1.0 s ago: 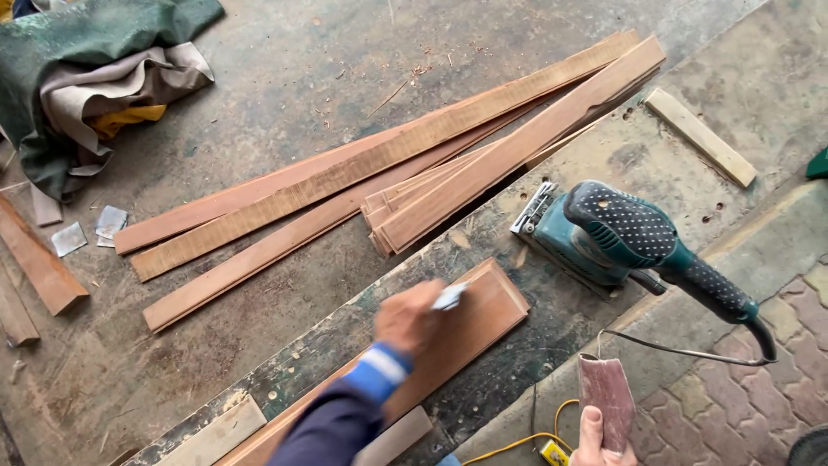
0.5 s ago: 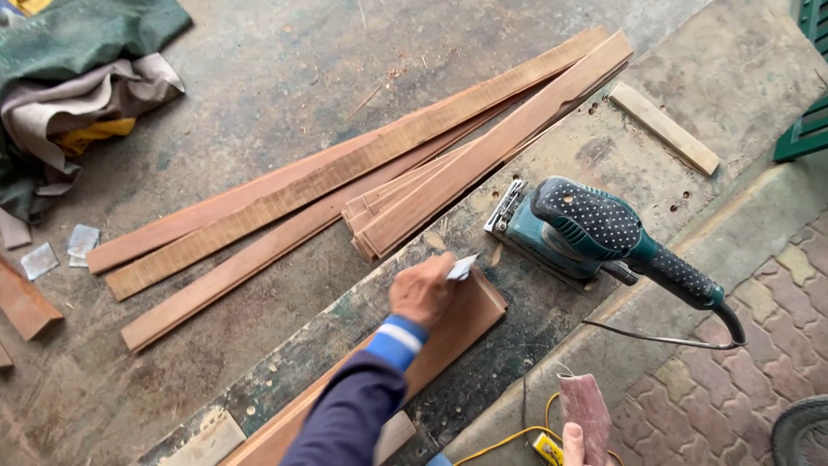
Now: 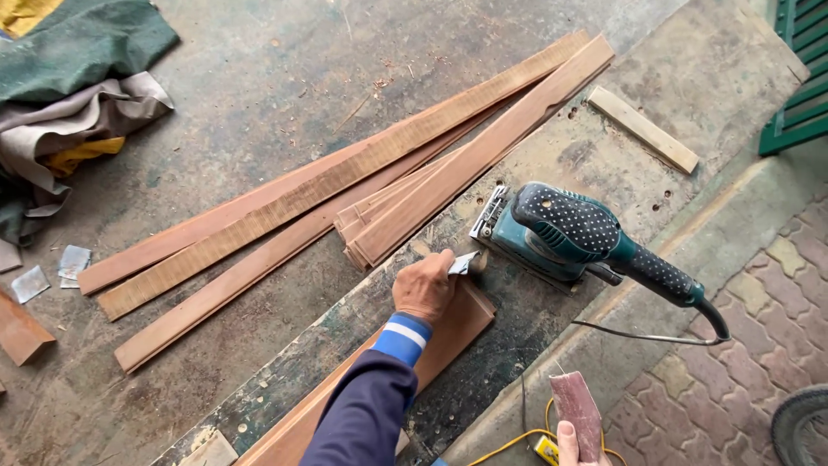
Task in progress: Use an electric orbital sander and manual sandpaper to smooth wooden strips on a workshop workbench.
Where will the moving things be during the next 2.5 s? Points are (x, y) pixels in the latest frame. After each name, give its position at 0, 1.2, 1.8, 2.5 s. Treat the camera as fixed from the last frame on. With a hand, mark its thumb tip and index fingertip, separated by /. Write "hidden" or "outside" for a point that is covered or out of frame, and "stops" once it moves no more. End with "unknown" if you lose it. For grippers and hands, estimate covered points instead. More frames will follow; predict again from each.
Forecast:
white-grey sandpaper piece: (462, 264) outside outside outside
reddish sandpaper with tan backing: (577, 413) (485, 308) (411, 341) (319, 446)
left hand: (440, 263)/(439, 271) outside outside outside
right hand: (566, 426)/(575, 404) (453, 324)/(458, 301) (383, 367)/(385, 362) (340, 451)/(322, 428)

